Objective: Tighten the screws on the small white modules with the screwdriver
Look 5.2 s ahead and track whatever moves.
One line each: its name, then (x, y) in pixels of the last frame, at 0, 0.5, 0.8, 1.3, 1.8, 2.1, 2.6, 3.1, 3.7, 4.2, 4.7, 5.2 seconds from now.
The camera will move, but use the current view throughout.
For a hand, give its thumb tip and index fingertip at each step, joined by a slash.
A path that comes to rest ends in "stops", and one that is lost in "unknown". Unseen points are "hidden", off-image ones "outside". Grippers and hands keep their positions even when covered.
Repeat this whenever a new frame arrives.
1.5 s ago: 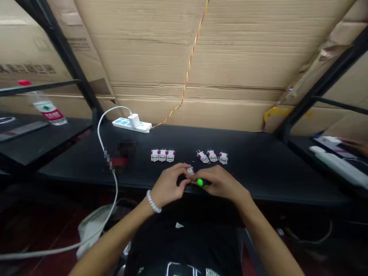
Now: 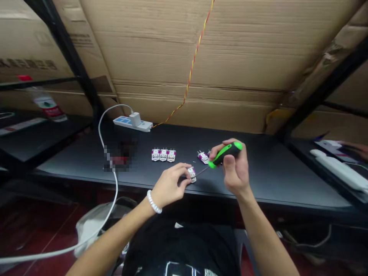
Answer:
green and black screwdriver: (220, 158) (221, 158) (220, 159) (218, 158) (204, 156) (201, 154) (199, 154) stops
right hand: (226, 155)/(223, 146) (226, 156)/(224, 146) (226, 157)/(224, 147) (219, 156)/(223, 143) (197, 157)/(204, 137) (200, 156)/(200, 132) (198, 153)/(196, 134) (203, 149)/(194, 134) (192, 152)/(189, 137) (196, 149)/(190, 133) (199, 151)/(191, 132) (197, 152)/(190, 136)

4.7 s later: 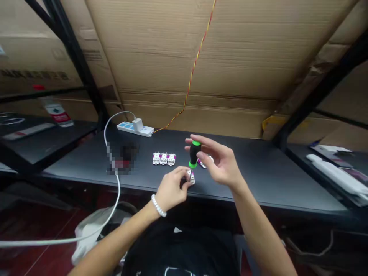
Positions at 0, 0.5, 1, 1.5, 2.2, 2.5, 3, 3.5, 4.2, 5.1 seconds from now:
right hand: (197, 154)/(189, 137) (195, 155)/(189, 141) (192, 157)/(187, 142) (193, 157)/(188, 140) (195, 156)/(187, 143) (195, 157)/(188, 142) (196, 158)/(189, 142) (188, 159)/(187, 139) (197, 158)/(187, 139) (196, 156)/(190, 135)

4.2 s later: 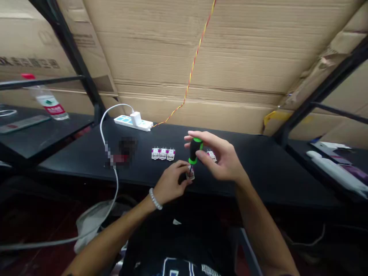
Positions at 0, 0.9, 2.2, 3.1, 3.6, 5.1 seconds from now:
green and black screwdriver: (194, 154) (196, 152) (195, 154) (198, 154) (233, 152) (267, 159)
left hand: (190, 179)/(192, 179) (188, 178)/(191, 178) (188, 177)/(192, 177) (187, 178)/(191, 178) (183, 175)/(187, 176) (191, 159)/(191, 161)
right hand: (197, 154)/(187, 133) (196, 152)/(191, 130) (197, 151)/(188, 136) (185, 147)/(195, 146) (229, 137)/(234, 130) (275, 141)/(280, 136)

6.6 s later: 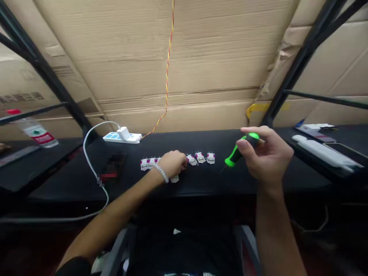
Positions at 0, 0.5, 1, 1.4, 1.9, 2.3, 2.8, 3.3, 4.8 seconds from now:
green and black screwdriver: (236, 156) (238, 155) (238, 156) (239, 156) (232, 158) (231, 158) (230, 159) (223, 160) (192, 162)
left hand: (180, 168)/(184, 169) (180, 165)/(187, 168) (182, 168)/(187, 170) (179, 166)/(184, 168) (177, 173)/(179, 178) (176, 177)/(179, 180) (176, 176)/(178, 181) (178, 177)/(180, 182) (181, 183)/(182, 186)
right hand: (235, 139)/(240, 132) (236, 139)/(242, 132) (234, 140)/(240, 132) (236, 141)/(243, 132) (228, 145)/(235, 135) (227, 145)/(233, 135) (225, 146)/(231, 136) (220, 148)/(225, 135) (194, 157)/(193, 145)

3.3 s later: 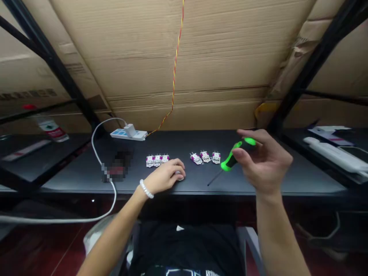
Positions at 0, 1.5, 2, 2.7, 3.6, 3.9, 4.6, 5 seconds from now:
green and black screwdriver: (232, 159) (199, 161) (196, 159) (194, 156) (193, 157) (192, 157) (187, 157) (179, 158)
right hand: (229, 148)/(235, 134) (201, 156)/(200, 143) (197, 156)/(191, 138) (198, 151)/(194, 137) (196, 152)/(192, 138) (196, 153)/(191, 138) (185, 155)/(182, 140) (182, 155)/(171, 140)

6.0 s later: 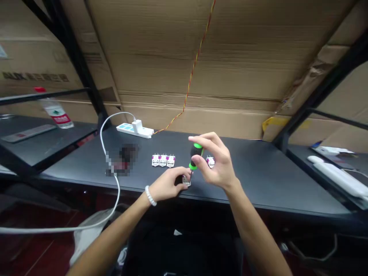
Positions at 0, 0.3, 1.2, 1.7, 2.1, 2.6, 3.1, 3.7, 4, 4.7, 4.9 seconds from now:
green and black screwdriver: (195, 158) (199, 158) (197, 157) (203, 159) (201, 159) (200, 161) (200, 159) (198, 157) (201, 159) (198, 160) (201, 159)
right hand: (191, 157)/(188, 141) (191, 153)/(190, 139) (198, 153)/(191, 134) (196, 153)/(194, 141) (196, 157)/(193, 140) (194, 157)/(193, 145) (200, 154)/(197, 135) (202, 155)/(193, 136) (197, 156)/(193, 140) (198, 159)/(195, 141) (191, 157)/(195, 142)

